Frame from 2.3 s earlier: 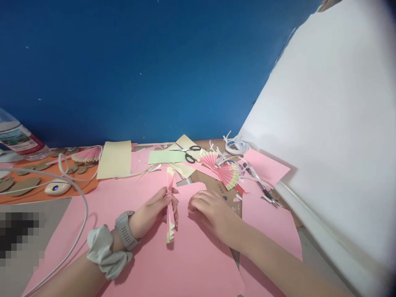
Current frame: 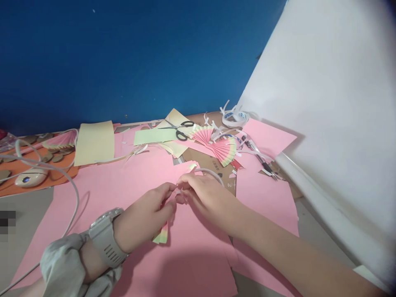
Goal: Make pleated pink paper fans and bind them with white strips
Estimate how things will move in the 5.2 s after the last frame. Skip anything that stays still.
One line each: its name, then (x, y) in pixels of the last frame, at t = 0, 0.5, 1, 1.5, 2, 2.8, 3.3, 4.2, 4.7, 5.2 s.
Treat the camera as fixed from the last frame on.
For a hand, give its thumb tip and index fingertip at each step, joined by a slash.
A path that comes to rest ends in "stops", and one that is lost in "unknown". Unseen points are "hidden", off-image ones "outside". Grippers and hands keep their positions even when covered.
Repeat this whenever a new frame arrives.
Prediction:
folded pink pleated paper with yellow-green ends: (176, 202) (178, 192) (168, 192) (154, 179) (156, 203) stops
thin white tape roll: (207, 181) (206, 182) (207, 183) (209, 174) (201, 171) (197, 176) stops
left hand: (176, 201)/(182, 202) (172, 194)/(178, 199) (173, 191)/(175, 200) (157, 175)/(155, 188) (167, 192)/(162, 208) (167, 194)/(168, 205) (167, 192)/(162, 205) (168, 193)/(163, 205) (167, 192)/(166, 204) (163, 195)/(167, 210)
right hand: (185, 190)/(181, 190) (187, 192)/(178, 194) (190, 192)/(182, 195) (203, 191)/(187, 193) (181, 189)/(178, 195) (174, 188)/(173, 195) (174, 187)/(170, 189) (174, 187)/(169, 187) (172, 190)/(164, 193) (169, 191)/(164, 195)

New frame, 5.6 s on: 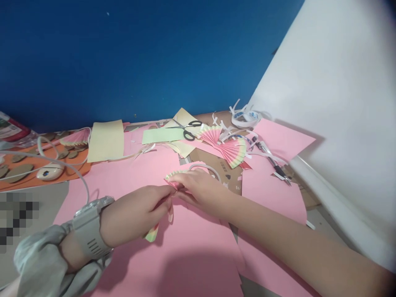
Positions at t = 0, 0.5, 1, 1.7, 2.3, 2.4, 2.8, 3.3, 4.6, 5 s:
folded pink pleated paper with yellow-green ends: (165, 203) (161, 203) (163, 182) (166, 178) (166, 182) (167, 183) (167, 184) (168, 198) (167, 192) (166, 193)
left hand: (170, 201)/(173, 216) (181, 200)/(172, 208) (168, 181)/(162, 190) (164, 178)/(161, 183) (169, 182)/(170, 185) (170, 183)/(170, 186) (172, 183)/(166, 195) (182, 191)/(181, 196) (177, 180)/(174, 192) (176, 176)/(170, 199)
right hand: (172, 192)/(178, 192) (173, 199)/(174, 189) (181, 183)/(183, 175) (187, 177)/(193, 177) (189, 169)/(190, 173) (188, 169)/(190, 174) (187, 170)/(190, 175) (186, 167)/(190, 171) (186, 179)/(188, 180) (186, 175)/(190, 174)

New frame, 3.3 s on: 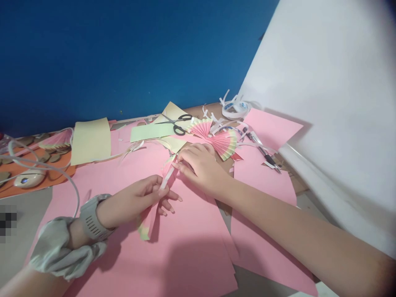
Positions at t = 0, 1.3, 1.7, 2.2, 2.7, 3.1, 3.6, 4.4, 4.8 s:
left hand: (172, 187)/(172, 193) (167, 177)/(165, 189) (165, 173)/(159, 197) (163, 175)/(156, 198) (166, 183)/(173, 195) (171, 181)/(169, 194) (166, 185)/(166, 194) (170, 186)/(170, 193) (171, 189)/(171, 200)
right hand: (175, 163)/(181, 167) (175, 175)/(179, 176) (176, 172)/(180, 170) (174, 179)/(177, 180) (177, 171)/(182, 176) (177, 176)/(182, 180) (172, 190)/(174, 189) (176, 182)/(178, 185) (178, 177)/(184, 181)

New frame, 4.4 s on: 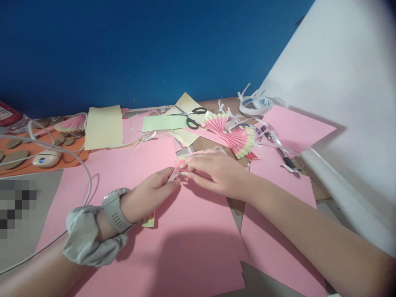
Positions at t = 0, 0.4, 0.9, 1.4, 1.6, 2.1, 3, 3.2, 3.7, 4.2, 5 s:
folded pink pleated paper with yellow-green ends: (168, 185) (168, 190) (171, 191) (172, 190) (171, 190) (158, 202) (151, 215) stops
thin white tape roll: (213, 158) hidden hidden hidden hidden hidden (216, 163) (218, 165) (220, 167) stops
left hand: (182, 178)/(182, 186) (184, 182)/(183, 193) (185, 181)/(179, 199) (180, 174)/(176, 194) (181, 172)/(178, 192) (180, 179)/(187, 192) (182, 181)/(181, 196) (182, 181)/(182, 193) (182, 180)/(183, 191) (182, 181)/(184, 196) (185, 187)/(181, 198)
right hand: (189, 175)/(190, 178) (191, 170)/(198, 175) (193, 170)/(197, 175) (189, 169)/(193, 175) (190, 168)/(192, 172) (189, 165)/(191, 171) (184, 179)/(187, 182) (184, 178)/(188, 182) (183, 177)/(190, 181) (187, 179)/(193, 186) (185, 175)/(192, 183)

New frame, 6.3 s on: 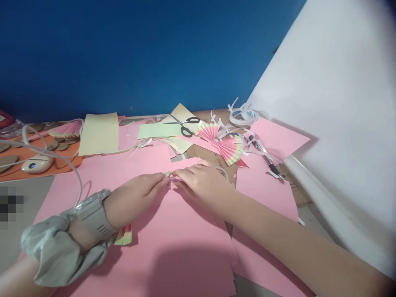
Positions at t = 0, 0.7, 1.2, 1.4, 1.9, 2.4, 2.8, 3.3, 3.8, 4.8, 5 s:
folded pink pleated paper with yellow-green ends: (144, 210) (144, 211) (144, 212) (142, 214) (167, 183) (162, 180) (136, 205) (137, 206) (137, 208) (134, 208) (133, 207)
thin white tape roll: (213, 177) hidden hidden hidden (214, 178) (205, 173) (204, 183) stops
black-handled scissors: (183, 124) (183, 124) (183, 124) (183, 124) (183, 124) (183, 124) (181, 124) (183, 124) (186, 119) (197, 127) (185, 174)
light green paper sheet: (160, 130) (160, 130) (160, 130) (160, 130) (160, 130) (160, 130) (160, 130) (160, 130) (165, 133) (172, 137) (172, 137)
left hand: (171, 179)/(170, 191) (170, 175)/(171, 189) (170, 174)/(173, 190) (175, 181)/(173, 196) (171, 179)/(165, 193) (167, 177)/(162, 192) (164, 176)/(161, 191) (163, 176)/(162, 189) (165, 175)/(162, 190) (165, 175)/(163, 188) (165, 173)/(163, 185)
right hand: (175, 183)/(178, 179) (181, 175)/(189, 187) (181, 171)/(185, 183) (177, 178)/(184, 189) (176, 180)/(179, 185) (177, 177)/(173, 156) (187, 122)/(187, 118) (188, 123)/(188, 116) (199, 117)/(194, 115) (187, 138)/(184, 136) (180, 186)/(167, 177)

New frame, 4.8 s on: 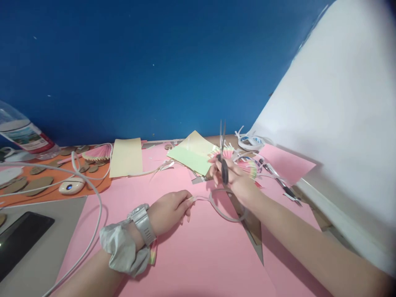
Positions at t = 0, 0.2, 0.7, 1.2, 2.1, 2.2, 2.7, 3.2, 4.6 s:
folded pink pleated paper with yellow-green ends: (168, 231) (167, 230) (159, 227) (164, 236) (169, 239) (170, 236) (170, 234) (168, 237) (168, 238)
thin white tape roll: (228, 205) (228, 205) (219, 198) (214, 198) (218, 193) stops
black-handled scissors: (222, 155) (217, 197) (211, 212) (212, 215) (205, 218) stops
left hand: (195, 198)/(192, 211) (195, 196)/(191, 208) (191, 185)/(182, 198) (199, 192)/(198, 208) (187, 209)/(193, 205) (189, 208)/(193, 210) (187, 209)/(184, 227) (187, 206)/(184, 220) (189, 203)/(186, 221)
right hand: (215, 165)/(209, 161) (219, 209)/(199, 200) (225, 218)/(215, 243) (224, 222)/(215, 244) (222, 232)/(219, 221) (223, 231)/(219, 219) (220, 229)/(221, 223) (219, 229)/(222, 227) (220, 228)/(221, 227)

